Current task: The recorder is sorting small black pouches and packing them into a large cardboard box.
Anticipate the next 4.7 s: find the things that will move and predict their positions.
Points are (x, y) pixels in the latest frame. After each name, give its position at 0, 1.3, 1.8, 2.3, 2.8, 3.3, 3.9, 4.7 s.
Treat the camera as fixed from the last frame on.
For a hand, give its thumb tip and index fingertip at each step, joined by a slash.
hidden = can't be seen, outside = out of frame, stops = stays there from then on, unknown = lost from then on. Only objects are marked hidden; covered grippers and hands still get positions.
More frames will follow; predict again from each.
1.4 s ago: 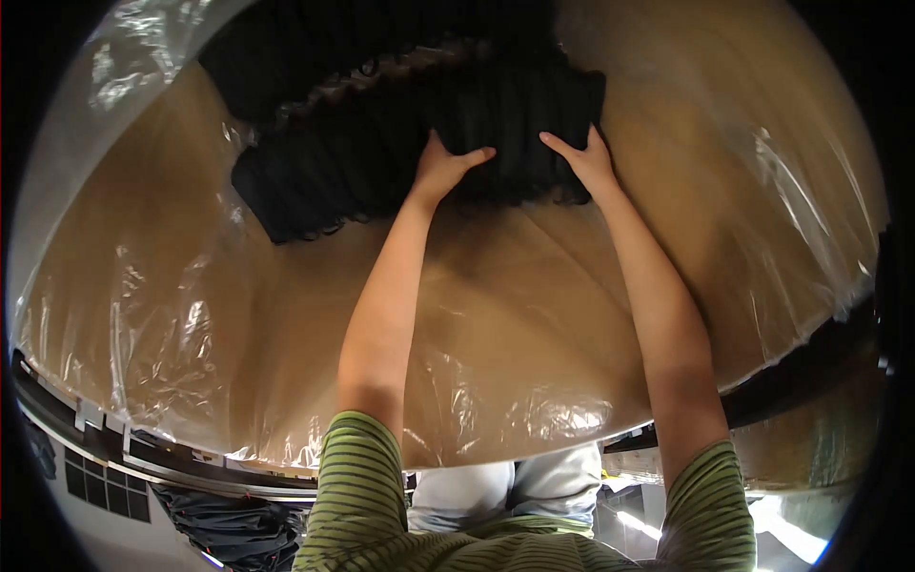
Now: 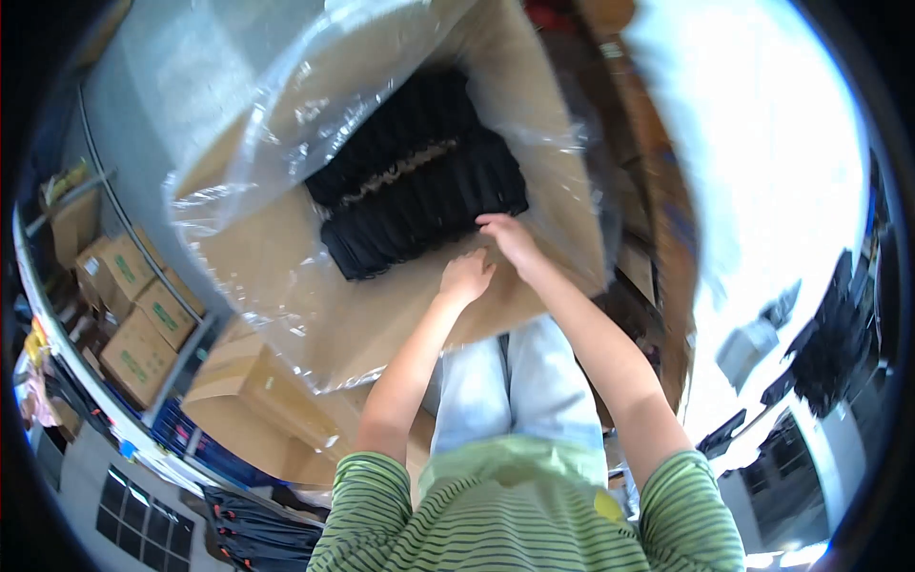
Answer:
black zip pouch: hidden (807, 377) (803, 345) (775, 429) (753, 428) (753, 419) (756, 427) (760, 425)
black zip pouch: hidden (730, 418) (727, 418) (747, 405) (734, 403) (735, 393) (735, 405) (745, 407)
black zip pouch: hidden (712, 444) (712, 444) (712, 444) (712, 444) (712, 444) (710, 435) (732, 403)
left hand: (492, 268)/(485, 246) (725, 405)/(715, 396) (791, 296)/(796, 271) (753, 376)/(762, 364) (730, 386)/(733, 362) (737, 380)/(742, 353) (732, 398)/(758, 367) (727, 402)/(746, 396)
right hand: (490, 227)/(481, 218) (706, 418)/(710, 415) (703, 412)/(721, 414) (737, 398)/(738, 384) (723, 398)/(726, 381) (721, 389)/(733, 377) (702, 434)/(702, 437) (729, 399)/(731, 388)

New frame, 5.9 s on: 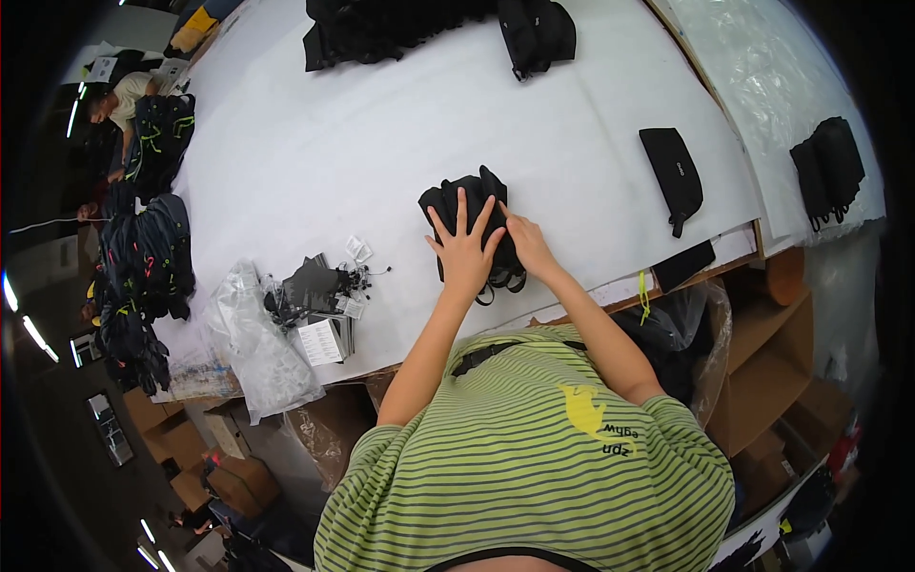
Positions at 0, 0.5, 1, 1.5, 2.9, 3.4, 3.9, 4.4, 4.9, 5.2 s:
black zip pouch: (436, 222) (435, 221) (434, 221) (423, 237) stops
black zip pouch: (672, 173) (665, 162) (531, 189) (512, 211) (520, 208) (517, 210) (509, 210) stops
black zip pouch: (522, 37) (522, 37) (522, 37) (522, 37) (604, 167) (541, 206) (535, 208) (538, 208) (533, 207) (530, 206)
black zip pouch: (555, 31) (555, 31) (555, 31) (555, 31) (635, 157) (627, 168) (623, 159) (593, 171) (554, 200) (553, 204)
right hand: (507, 219)/(502, 201) (655, 175)/(681, 153) (544, 211)/(557, 188) (526, 209)/(530, 194) (625, 181)/(630, 171) (554, 206)/(547, 186) (597, 181)/(616, 153) (589, 187)/(611, 159) (557, 206)/(560, 184) (556, 212)/(566, 195)

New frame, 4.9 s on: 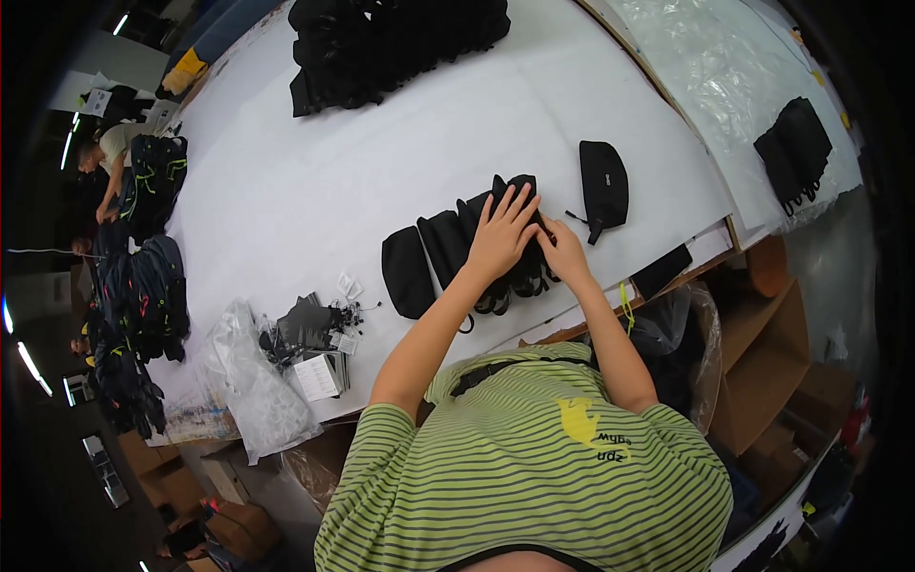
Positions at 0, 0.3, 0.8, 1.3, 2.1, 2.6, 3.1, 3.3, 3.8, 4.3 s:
black zip pouch: (603, 184) (603, 184) (603, 184) (605, 175) (559, 215) (571, 227) (575, 231) (573, 231) (559, 207) (555, 216)
pair of black zip pouches: hidden hidden hidden hidden hidden (303, 22) (298, 17) (273, 28) (447, 95) (587, 187)
right hand: (536, 230)/(537, 210) (535, 236)/(544, 220) (549, 240)/(561, 245) (591, 210)/(610, 175) (576, 223)/(575, 204) (592, 223)/(594, 219) (596, 234)/(597, 228) (594, 232)/(595, 227) (570, 216)/(570, 207) (606, 186)/(594, 182)

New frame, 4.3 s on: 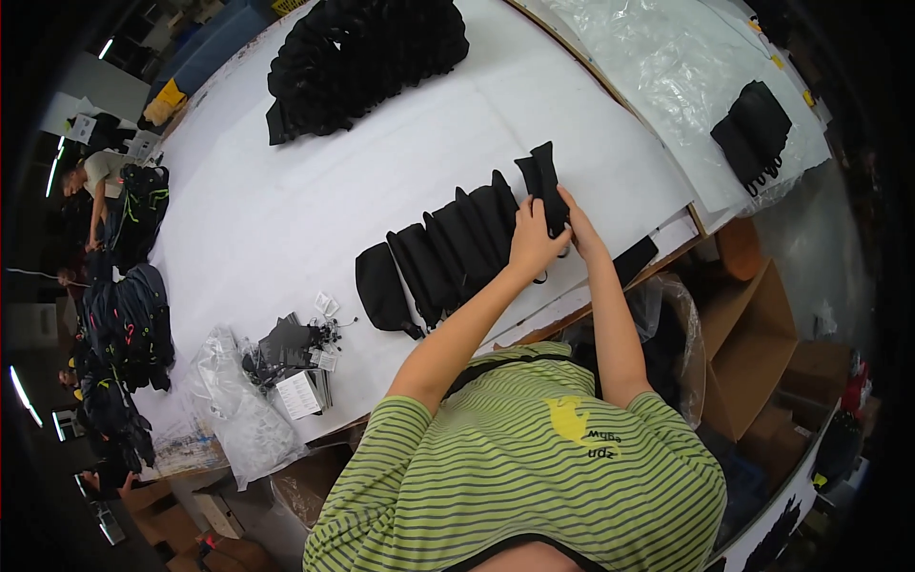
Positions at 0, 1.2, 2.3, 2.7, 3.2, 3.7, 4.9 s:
black zip pouch: (380, 286) (380, 286) (404, 260) (357, 313) (310, 520) (336, 542) hidden
black zip pouch: (412, 276) (412, 276) (420, 265) (374, 310) (312, 517) (335, 536) hidden
black zip pouch: (430, 266) (430, 266) (435, 262) (389, 300) (316, 507) (336, 528) hidden
black zip pouch: (448, 255) (448, 255) (448, 256) (402, 291) (318, 499) (335, 521) hidden
black zip pouch: (465, 246) (465, 246) (462, 251) (417, 281) (320, 488) (334, 512) hidden
black zip pouch: (480, 236) (480, 236) (476, 244) (432, 269) (321, 476) (332, 503) hidden
black zip pouch: (496, 229) (496, 229) (490, 238) (447, 257) (324, 460) (333, 491) hidden
black zip pouch: (510, 214) (510, 214) (487, 234) (419, 277) (290, 486) (308, 503) hidden
pair of black zip pouches: (543, 189) (546, 211) (516, 220) (472, 237) (317, 442) (321, 475) hidden
left hand: (556, 223)/(532, 201) (461, 248)/(449, 226) (444, 261)/(424, 250) (411, 325)/(387, 303) (349, 508)/(337, 494) (366, 521)/(368, 520) (373, 497)/(369, 506)
right hand: (563, 187)/(552, 186) (550, 207)/(551, 202) (504, 242)/(513, 228) (512, 263)/(516, 242) (369, 467)/(363, 428) (345, 492)/(339, 473) (363, 475)/(349, 464)

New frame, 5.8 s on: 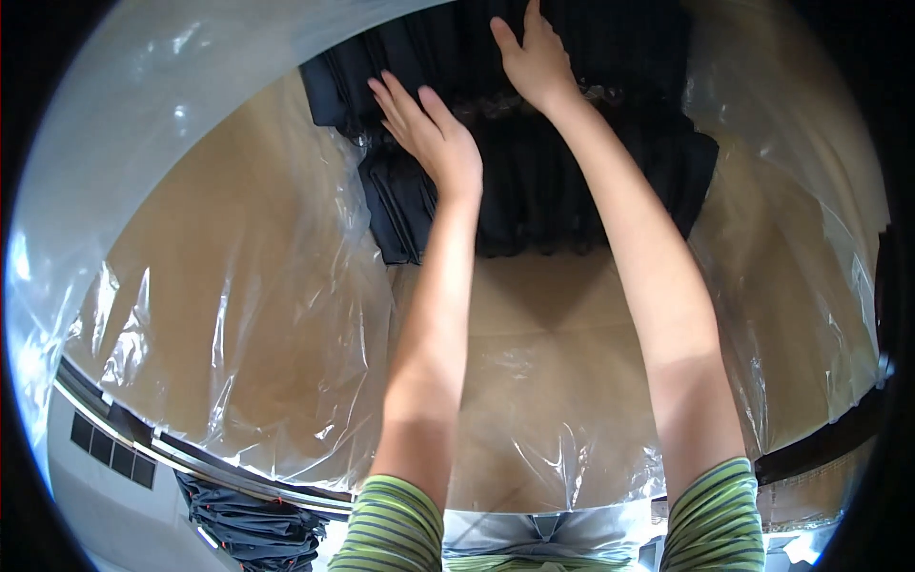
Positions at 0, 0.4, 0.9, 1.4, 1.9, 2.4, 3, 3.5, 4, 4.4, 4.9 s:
left hand: (431, 89)/(386, 71) (479, 159)/(446, 132) (544, 230)/(529, 192) (554, 238)/(558, 224) (566, 290)/(572, 275) (436, 492)/(450, 478) (414, 468)/(424, 457) (508, 504)/(511, 498) (602, 476)/(608, 464) (555, 148)/(551, 135) (500, 96)/(501, 47)
right hand: (491, 26)/outside (523, 41)/(560, 19) (463, 32)/(475, 2) (490, 33)/(513, 2) (596, 97)/(620, 70) (720, 457)/(714, 440) (687, 558)/(689, 560) (745, 560)/(747, 564) unknown

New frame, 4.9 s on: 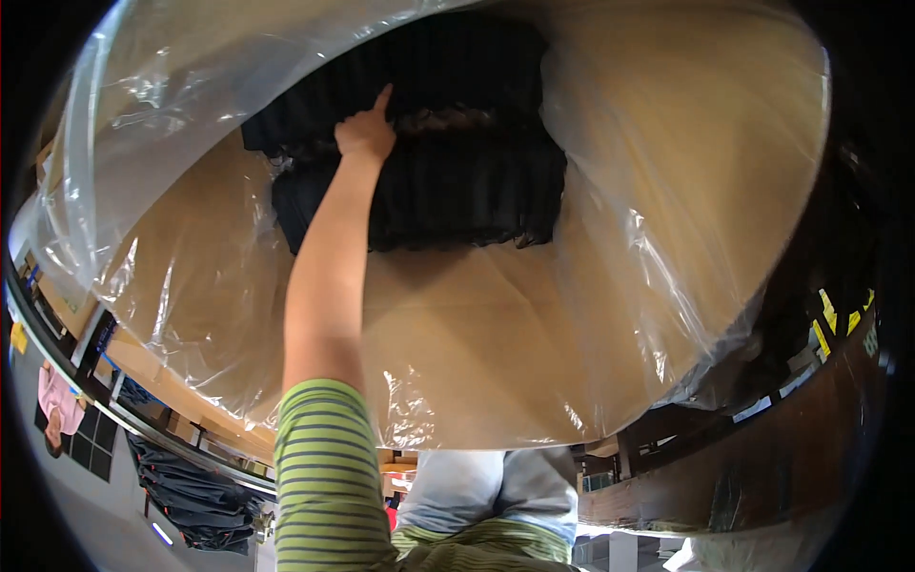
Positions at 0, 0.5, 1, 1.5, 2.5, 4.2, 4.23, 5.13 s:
bunch of black pouches: hidden hidden hidden (730, 548) (742, 526) (643, 510) (641, 533) (641, 521)
left hand: (383, 125)/(389, 85) (413, 158)/(426, 119) (536, 444)/(536, 442) (619, 535)/(612, 528) (773, 503)/(796, 475) (645, 500)/(653, 484) (645, 501)/(654, 485) (661, 485)/(668, 456)
right hand: (748, 400)/(820, 392) (722, 419)/(794, 416) (713, 543)/(791, 516) (629, 524)/(635, 518) (730, 524)/(725, 513) (627, 544)/(631, 547) (632, 548)/(637, 550) (629, 496)/(641, 490)

